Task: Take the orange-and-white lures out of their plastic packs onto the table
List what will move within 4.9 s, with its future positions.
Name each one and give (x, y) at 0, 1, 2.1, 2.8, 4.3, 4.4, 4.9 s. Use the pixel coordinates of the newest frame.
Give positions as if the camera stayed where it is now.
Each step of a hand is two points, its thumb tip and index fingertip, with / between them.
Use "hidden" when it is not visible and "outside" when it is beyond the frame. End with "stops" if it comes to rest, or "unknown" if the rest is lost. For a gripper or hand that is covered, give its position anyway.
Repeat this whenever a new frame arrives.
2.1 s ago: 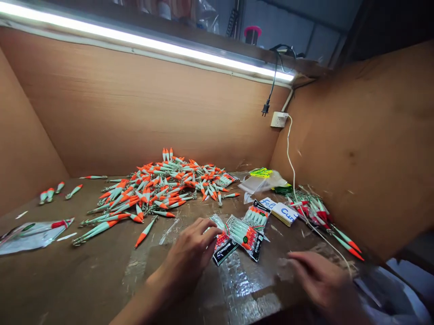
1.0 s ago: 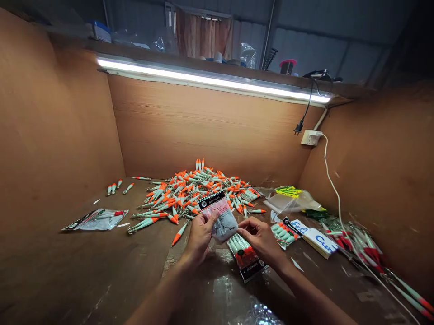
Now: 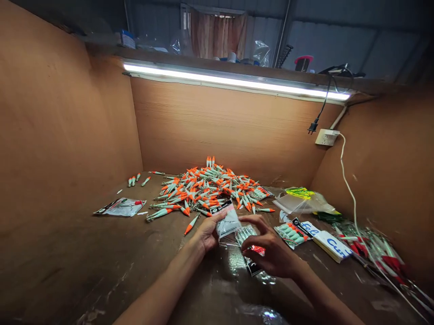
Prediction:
clear lure pack with black header: (227, 221) (250, 152) (273, 215) stops
clear lure pack with black header: (251, 249) (251, 249) (233, 204) (225, 217) (247, 233) (247, 233) (244, 234)
left hand: (229, 211)/(230, 212) (237, 236)/(249, 222) (229, 205)/(231, 203) (226, 208)/(229, 208) (247, 240)/(251, 231) (249, 239)/(252, 229) (255, 257)/(263, 234)
right hand: (246, 251)/(243, 250) (261, 141)/(259, 143) (249, 212)/(249, 214) (243, 232)/(242, 235) (268, 230)/(262, 210) (276, 237)/(269, 224) (296, 216)/(294, 215)

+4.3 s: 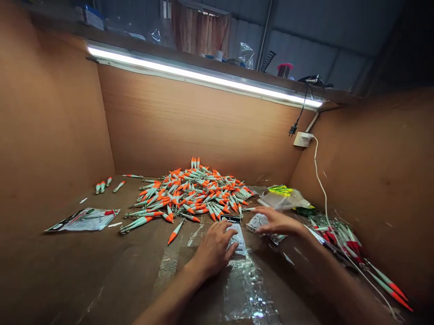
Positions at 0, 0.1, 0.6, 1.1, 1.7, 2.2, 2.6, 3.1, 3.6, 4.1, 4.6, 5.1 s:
clear lure pack with black header: (277, 237) (277, 237) (277, 237) (255, 215) (216, 216) (223, 225) (220, 224) (223, 183) (233, 157) (230, 165) (234, 165) (239, 216)
left hand: (236, 244)/(240, 235) (237, 243)/(240, 232) (244, 261)/(251, 236) (247, 249)/(243, 218) (217, 209)/(217, 208) (220, 215)/(221, 216) (217, 213)/(220, 215) (209, 205)/(199, 197) (229, 232)/(227, 212) (241, 259)/(239, 232) (243, 267)/(242, 249) (244, 254)/(247, 249)
right hand: (255, 231)/(249, 211) (262, 238)/(256, 225) (279, 214)/(278, 214) (265, 192)/(263, 193) (234, 211)/(232, 210) (240, 226)/(241, 227) (246, 237)/(243, 236) (229, 175)/(227, 174) (242, 147)/(243, 150) (240, 152)/(241, 154) (240, 156)/(242, 158) (254, 194)/(254, 194)

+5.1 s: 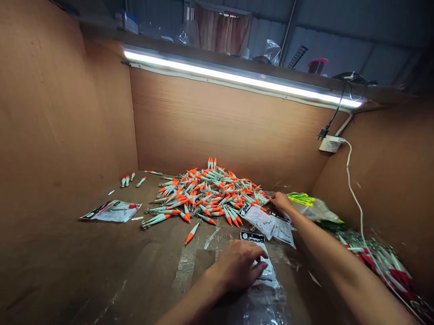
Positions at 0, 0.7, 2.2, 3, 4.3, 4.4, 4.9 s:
clear lure pack with black header: (262, 197) (283, 219) (220, 205) (219, 209) (256, 154) (259, 162) (242, 232)
left hand: (268, 266)/(270, 260) (243, 227)/(241, 208) (224, 203)/(224, 198) (218, 203)/(221, 206) (246, 231)/(244, 209) (247, 233)/(246, 210) (245, 232)/(250, 217)
right hand: (274, 199)/(274, 199) (272, 212)/(275, 209) (240, 211)/(241, 211) (232, 223)/(231, 223) (267, 150)/(267, 152) (267, 160)/(268, 162) (268, 196)/(270, 197)

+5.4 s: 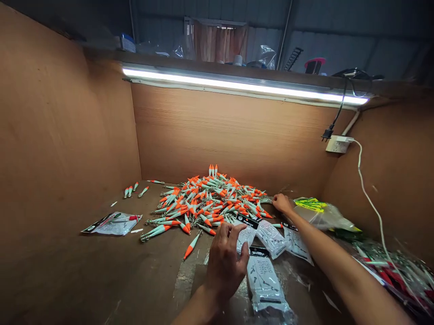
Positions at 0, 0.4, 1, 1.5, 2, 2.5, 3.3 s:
clear lure pack with black header: (267, 200) (277, 189) (227, 229) (225, 233) (226, 239) (226, 214) (259, 177)
left hand: (242, 243)/(247, 228) (248, 237)/(241, 221) (227, 218)/(229, 217) (224, 217)/(220, 224) (220, 216)/(220, 217) (233, 224)/(221, 205) (262, 292)/(263, 277)
right hand: (275, 201)/(273, 202) (290, 185)/(292, 188) (245, 223)/(247, 225) (248, 229)/(248, 230) (254, 234)/(249, 231) (233, 189)/(235, 192) (276, 170)/(280, 172)

